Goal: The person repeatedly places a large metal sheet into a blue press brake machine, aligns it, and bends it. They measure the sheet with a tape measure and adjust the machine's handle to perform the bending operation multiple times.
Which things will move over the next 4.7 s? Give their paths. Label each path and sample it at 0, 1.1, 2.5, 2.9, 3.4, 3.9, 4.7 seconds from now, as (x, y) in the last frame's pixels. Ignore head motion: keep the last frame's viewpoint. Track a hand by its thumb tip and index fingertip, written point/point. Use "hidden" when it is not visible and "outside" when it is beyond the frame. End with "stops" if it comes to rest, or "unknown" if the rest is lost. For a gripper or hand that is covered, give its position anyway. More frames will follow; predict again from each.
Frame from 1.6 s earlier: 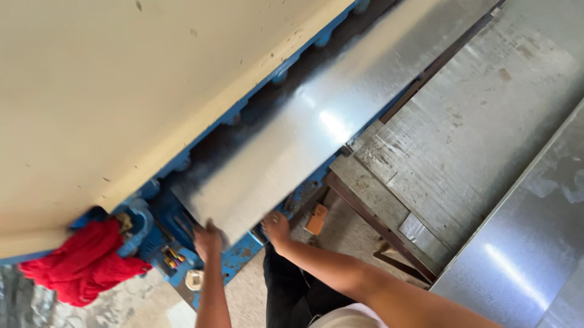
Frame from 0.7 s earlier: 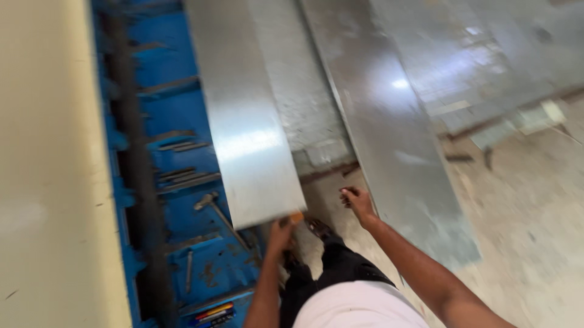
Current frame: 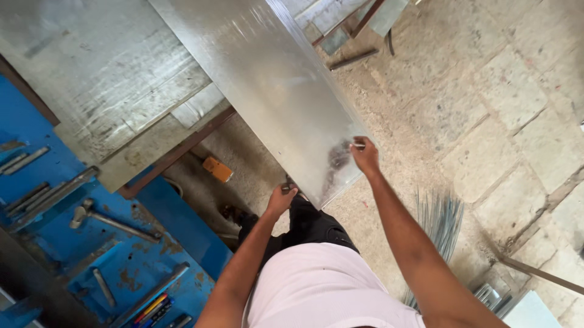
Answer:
long galvanized metal sheet: (251, 64) (278, 85) (242, 101) (170, 122) (104, 143) (80, 153) (96, 184)
left hand: (296, 189)/(292, 185) (298, 183)/(291, 180) (270, 233)/(277, 235) (195, 269)/(198, 268) (127, 325)/(109, 327) (193, 304)/(194, 301) (185, 327)/(189, 326)
right hand: (350, 145)/(355, 137) (342, 149)/(368, 134) (338, 174)/(346, 168) (284, 220)/(288, 214) (228, 263)/(235, 255) (194, 275)/(205, 264) (182, 256)/(190, 252)

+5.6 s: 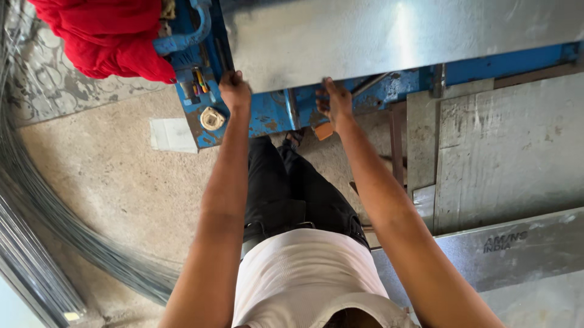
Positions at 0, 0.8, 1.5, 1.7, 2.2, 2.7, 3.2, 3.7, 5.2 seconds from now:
long galvanized metal sheet: (411, 32) (369, 38) (377, 21) (366, 23) (323, 28) (337, 24) (374, 15) (410, 20) (420, 12)
left hand: (239, 72)/(237, 74) (241, 54)/(242, 58) (234, 55)/(238, 62) (235, 59)/(238, 63) (220, 69)/(224, 70) (221, 71)/(226, 75) (219, 72)/(225, 75) (226, 74)/(230, 76) (233, 72)/(236, 82)
right hand: (330, 79)/(323, 87) (303, 51)/(301, 56) (299, 53)/(300, 54) (296, 58)/(297, 57) (291, 62)/(285, 60) (284, 64)/(283, 60) (283, 67)/(286, 65) (289, 71)/(289, 77) (296, 71)/(296, 81)

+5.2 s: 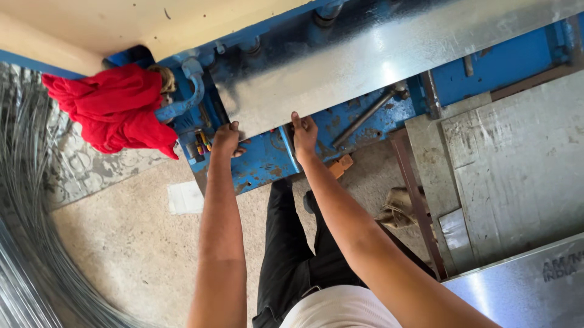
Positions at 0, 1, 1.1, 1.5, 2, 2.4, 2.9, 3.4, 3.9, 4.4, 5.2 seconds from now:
long galvanized metal sheet: (401, 46) (376, 54) (375, 55) (349, 65) (348, 68) (349, 62) (347, 62) (350, 59) (353, 62) (350, 65) (390, 49)
left hand: (235, 121)/(239, 129) (232, 119)/(227, 121) (230, 117)/(226, 119) (228, 110)/(225, 117) (228, 109)/(229, 118) (227, 108)/(226, 115) (227, 111)/(227, 116) (227, 110)/(229, 119) (227, 110)/(226, 114) (228, 110)/(230, 118) (218, 108)/(220, 114)
right hand: (294, 112)/(295, 121) (292, 114)/(293, 116) (292, 113)/(293, 122) (288, 107)/(291, 117) (289, 106)/(291, 118) (288, 105)/(291, 116) (288, 106)/(291, 117) (287, 106)/(290, 116) (288, 106)/(291, 116) (288, 106)/(290, 116) (280, 103)/(281, 113)

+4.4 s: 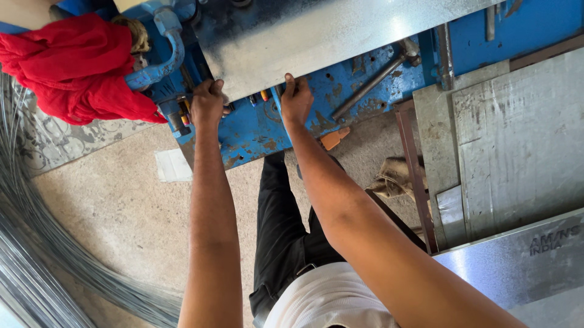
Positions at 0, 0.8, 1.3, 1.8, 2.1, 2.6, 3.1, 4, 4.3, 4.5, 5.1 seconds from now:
long galvanized metal sheet: (365, 24) (421, 2) outside outside outside outside outside outside outside outside hidden
long galvanized metal sheet with AM/NS India stamp: (529, 260) (529, 260) (529, 260) (529, 260) (529, 260) (529, 260) (529, 260) (479, 172) (481, 183) (475, 193) (480, 198)
left hand: (221, 81)/(223, 89) (209, 78)/(212, 85) (213, 75)/(216, 84) (214, 73)/(215, 81) (220, 80)/(222, 85) (255, 113)/(256, 126) (390, 165)/(384, 176) (376, 232)/(372, 216) (372, 231)/(369, 221) (373, 232)/(370, 219) (376, 239)/(366, 230)
right hand: (288, 75)/(290, 86) (279, 71)/(280, 83) (281, 70)/(281, 81) (286, 68)/(286, 77) (293, 74)/(292, 81) (374, 159)/(363, 165) (448, 208)/(436, 203) (419, 273)/(427, 277) (446, 274)/(464, 277) (413, 254)/(430, 256) (413, 272)/(429, 281)

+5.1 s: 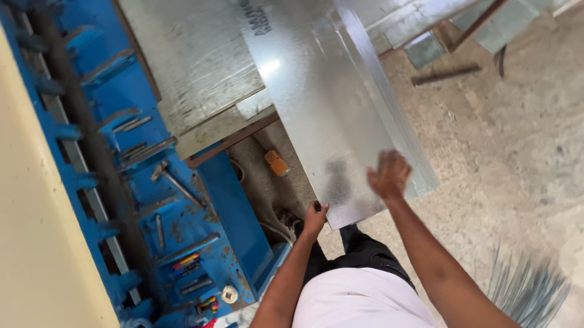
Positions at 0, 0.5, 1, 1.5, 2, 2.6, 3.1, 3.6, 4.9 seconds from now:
long galvanized metal sheet with AM/NS India stamp: (315, 87) (322, 79) (308, 77) (247, 59) (258, 32) (264, 40) (232, 50) (208, 65) (217, 62)
left hand: (328, 203)/(324, 203) (331, 213)/(333, 214) (291, 222)/(287, 222) (202, 237)/(191, 236) (238, 242)/(238, 250) (246, 241)/(244, 238) (228, 255)/(238, 254) (217, 266)/(221, 266) (229, 270)/(238, 264)
right hand: (369, 170)/(384, 151) (393, 166)/(409, 161) (370, 201)/(372, 202) (289, 215)/(295, 216) (292, 202)/(297, 200) (281, 217)/(288, 219) (263, 219)/(272, 222) (280, 190)/(283, 193) (237, 205)/(243, 204)

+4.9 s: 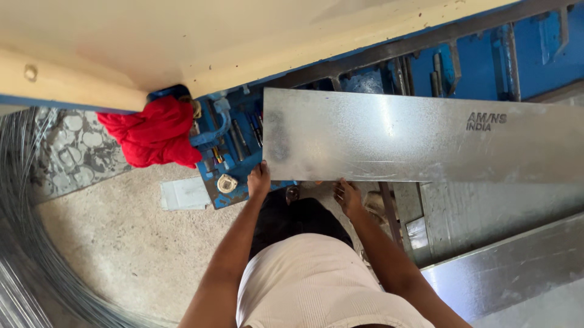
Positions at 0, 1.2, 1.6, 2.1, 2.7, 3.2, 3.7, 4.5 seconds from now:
long galvanized metal sheet with AM/NS India stamp: (433, 138) (381, 106) (388, 96) (376, 87) (369, 91) (364, 92) (366, 91) (363, 96)
left hand: (265, 161)/(264, 165) (247, 144)/(248, 147) (243, 139)/(243, 146) (238, 132)/(240, 136) (240, 130)/(243, 138) (240, 135)/(236, 142) stops
right hand: (341, 175)/(339, 179) (327, 147)/(324, 152) (323, 140)/(320, 144) (307, 128)/(307, 131) (286, 134)/(288, 141) (285, 137)/(288, 137) (286, 137)/(289, 139) (285, 137)/(289, 141)

